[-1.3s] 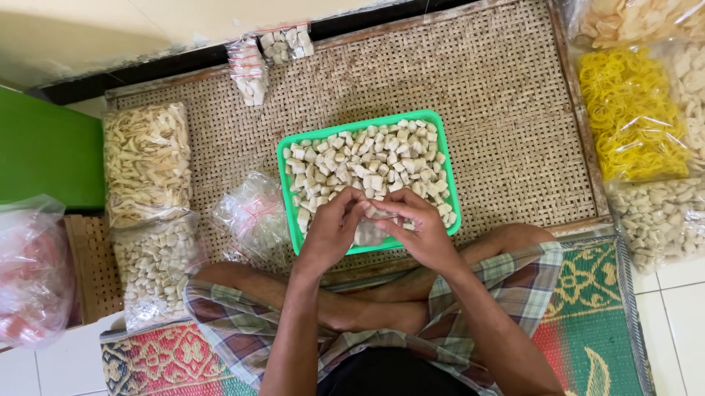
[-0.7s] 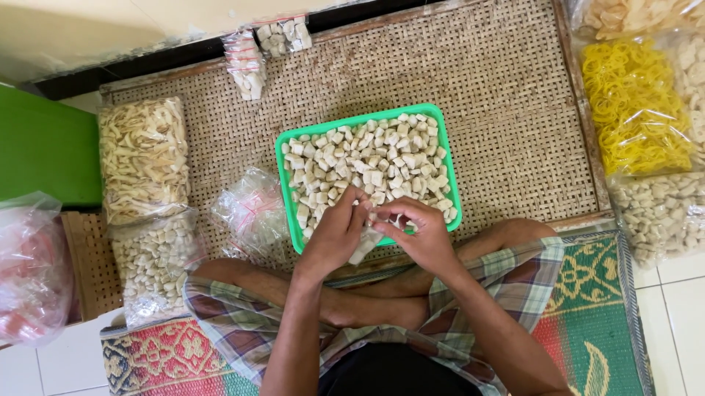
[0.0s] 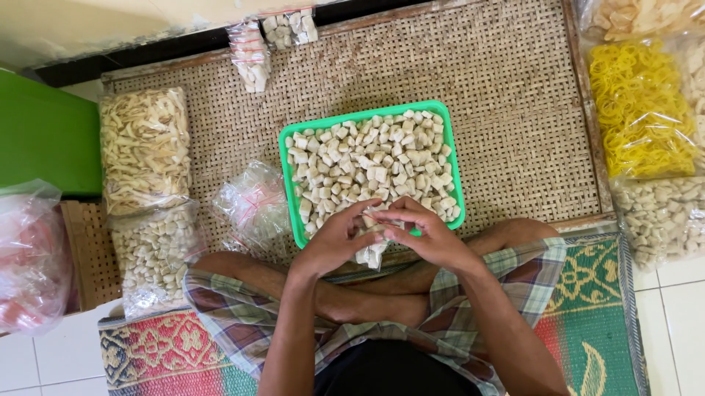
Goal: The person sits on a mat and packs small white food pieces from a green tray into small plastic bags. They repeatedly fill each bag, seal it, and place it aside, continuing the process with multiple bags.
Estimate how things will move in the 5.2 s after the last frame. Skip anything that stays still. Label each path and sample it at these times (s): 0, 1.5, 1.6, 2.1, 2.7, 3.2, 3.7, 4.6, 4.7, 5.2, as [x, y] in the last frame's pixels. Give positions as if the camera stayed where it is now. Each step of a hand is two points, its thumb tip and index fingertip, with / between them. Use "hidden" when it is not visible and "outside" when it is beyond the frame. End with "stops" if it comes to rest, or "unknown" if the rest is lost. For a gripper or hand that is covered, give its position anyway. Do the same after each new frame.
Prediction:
small zip bag of white pieces: [371, 242] [363, 240] [360, 240] [355, 228] [346, 234] [348, 224] [346, 215] [281, 171] [268, 154] [220, 80]
left hand: [379, 237]/[382, 198] [365, 208]/[380, 211] [360, 206]/[379, 207] [353, 215]/[359, 206] [342, 228]/[344, 207] [354, 242]/[347, 213] [341, 243]/[337, 218] [263, 199]/[268, 193] [241, 186]/[245, 181] [198, 143]/[206, 141]
right hand: [387, 233]/[378, 216] [377, 230]/[373, 225] [375, 231]/[369, 225] [367, 221]/[367, 216] [351, 217]/[346, 214] [348, 215]/[346, 216] [354, 198]/[353, 198] [290, 157]/[288, 153] [276, 141]/[273, 137] [225, 75]/[222, 73]

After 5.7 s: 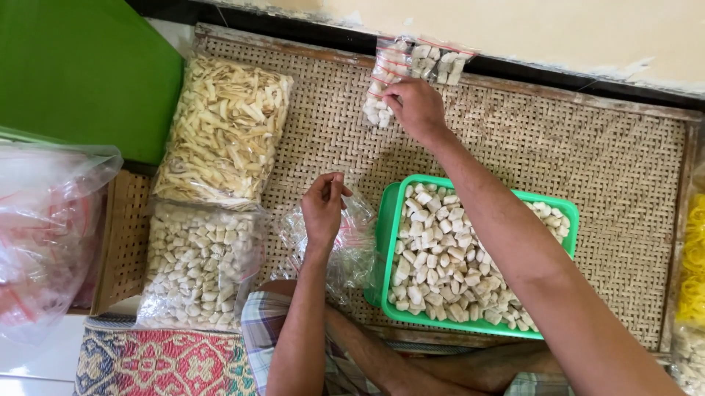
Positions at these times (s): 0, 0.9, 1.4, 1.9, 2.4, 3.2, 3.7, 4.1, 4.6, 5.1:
small clear zip bag: hidden hidden hidden hidden hidden [376, 283] [464, 317] [505, 332] [505, 343] [528, 338]
left hand: [337, 179]/[344, 178] [328, 201]/[332, 195] [376, 274]/[340, 255] [347, 271]/[332, 258] [383, 324]/[376, 291] [362, 289]/[351, 268] [433, 324]/[433, 300] [485, 337]/[482, 328] [508, 350]/[510, 341] [505, 340]/[524, 329]
right hand: [384, 100]/[383, 99] [461, 304]/[461, 294] [480, 332]/[478, 324] [493, 356]/[489, 350] [477, 352]/[474, 344] [392, 306]/[376, 299] [490, 316]/[473, 305] [533, 345]/[567, 321] [506, 348]/[506, 348] [522, 355]/[526, 361]

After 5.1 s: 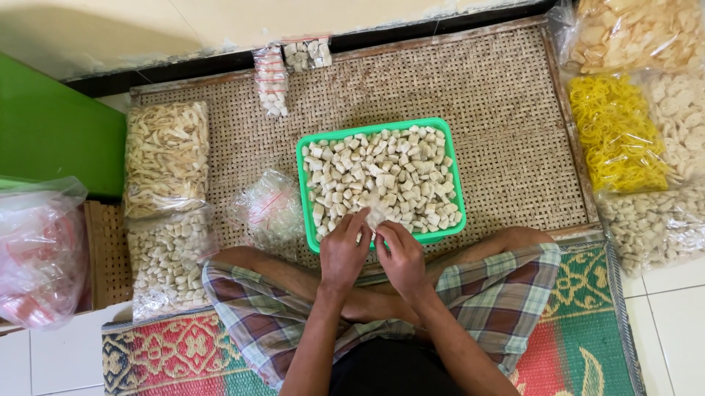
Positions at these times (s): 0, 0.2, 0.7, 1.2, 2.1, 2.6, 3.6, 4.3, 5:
small clear zip bag: [376, 213] [373, 214] [365, 211] [365, 207] [339, 204] [335, 196] [332, 205] [365, 206] [381, 210]
left hand: [363, 222]/[369, 207] [365, 224]/[362, 217] [357, 219]/[353, 211] [358, 224]/[342, 202] [339, 210]/[338, 204] [328, 211]/[322, 199] [321, 203]/[319, 201] [361, 210]/[360, 208] [357, 210]/[358, 190]
right hand: [379, 229]/[375, 229] [380, 231]/[372, 230] [370, 236]/[360, 223] [374, 236]/[371, 202] [379, 209]/[373, 195] [391, 180]/[394, 182] [371, 199]/[365, 195] [373, 220]/[370, 217] [400, 230]/[381, 223]

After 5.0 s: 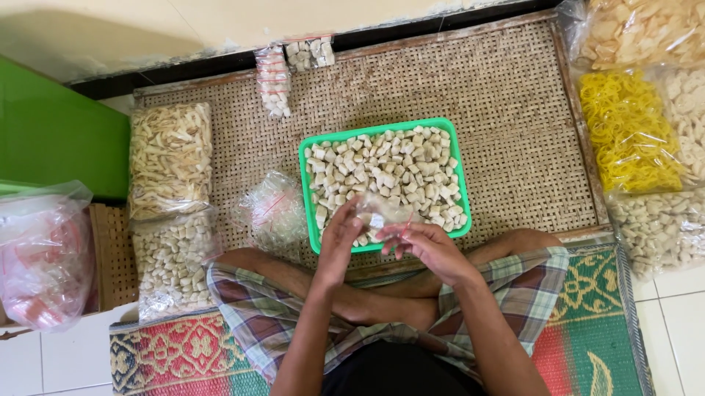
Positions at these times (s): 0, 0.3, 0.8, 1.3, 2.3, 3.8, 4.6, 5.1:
small clear zip bag: [384, 215] [381, 220] [377, 216] [352, 218] [360, 205] [396, 228] [389, 232] [383, 236]
small white food piece: [377, 221] [366, 221] [362, 225] hidden hidden hidden hidden [372, 246]
small white food piece: hidden hidden hidden hidden hidden [406, 223] [388, 230] [381, 228]
left hand: [360, 215]/[361, 194] [365, 220]/[363, 211] [351, 215]/[363, 216] [333, 212]/[343, 209] [338, 204]/[347, 201] [392, 223]/[399, 217] [402, 236]/[407, 222] [370, 222]/[380, 218]
right hand: [403, 235]/[384, 227] [424, 229]/[389, 222] [384, 229]/[380, 233] [415, 199]/[415, 194] [404, 201]/[407, 195] [410, 231]/[412, 223] [396, 236]/[399, 234] [392, 232]/[390, 231]

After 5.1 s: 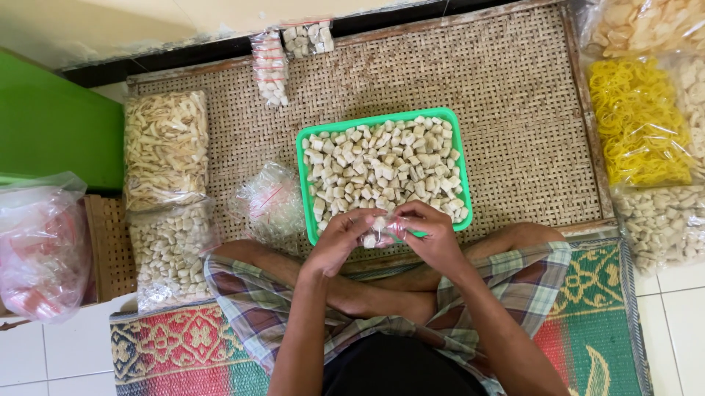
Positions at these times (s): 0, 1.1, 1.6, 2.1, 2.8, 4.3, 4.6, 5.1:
small clear zip bag: [381, 231] [381, 227] [378, 222] [381, 218] [378, 217] [373, 225] [357, 217] [321, 216]
left hand: [368, 217]/[379, 212] [373, 213]/[377, 210] [359, 211]/[366, 209] [367, 238]/[364, 204] [365, 217]/[365, 204] [366, 220]/[365, 217] [336, 209]/[340, 214] [303, 199]/[312, 200]
right hand: [390, 227]/[388, 227] [403, 228]/[384, 230] [395, 221]/[376, 214] [405, 218]/[379, 210] [403, 221]/[376, 213] [395, 229]/[370, 224] [385, 220]/[370, 208] [361, 171]/[353, 168]

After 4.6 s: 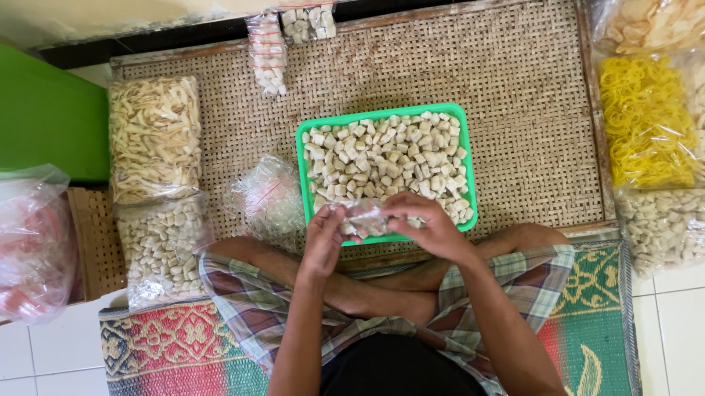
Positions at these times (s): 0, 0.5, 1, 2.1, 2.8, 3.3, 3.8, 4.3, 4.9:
small clear zip bag: [362, 218] [324, 215] [343, 211] [403, 240] [386, 220] [384, 229] [374, 231] [317, 203] [321, 207]
small white food piece: hidden hidden [376, 186] [413, 234] [383, 212] hidden hidden hidden hidden
left hand: [339, 209]/[343, 213] [304, 197]/[314, 198] [312, 198]/[323, 200] [401, 232]/[403, 219] [396, 220]/[397, 214] [369, 216]/[386, 203] [367, 218]/[370, 212] [291, 195]/[308, 193] [287, 201]/[306, 197]
right hand: [392, 223]/[377, 210] [365, 168]/[357, 165] [379, 190]/[379, 184] [425, 239]/[423, 239] [401, 219]/[395, 221] [403, 227]/[398, 242] [391, 231]/[386, 236] [390, 187]/[380, 178] [361, 181]/[359, 177]

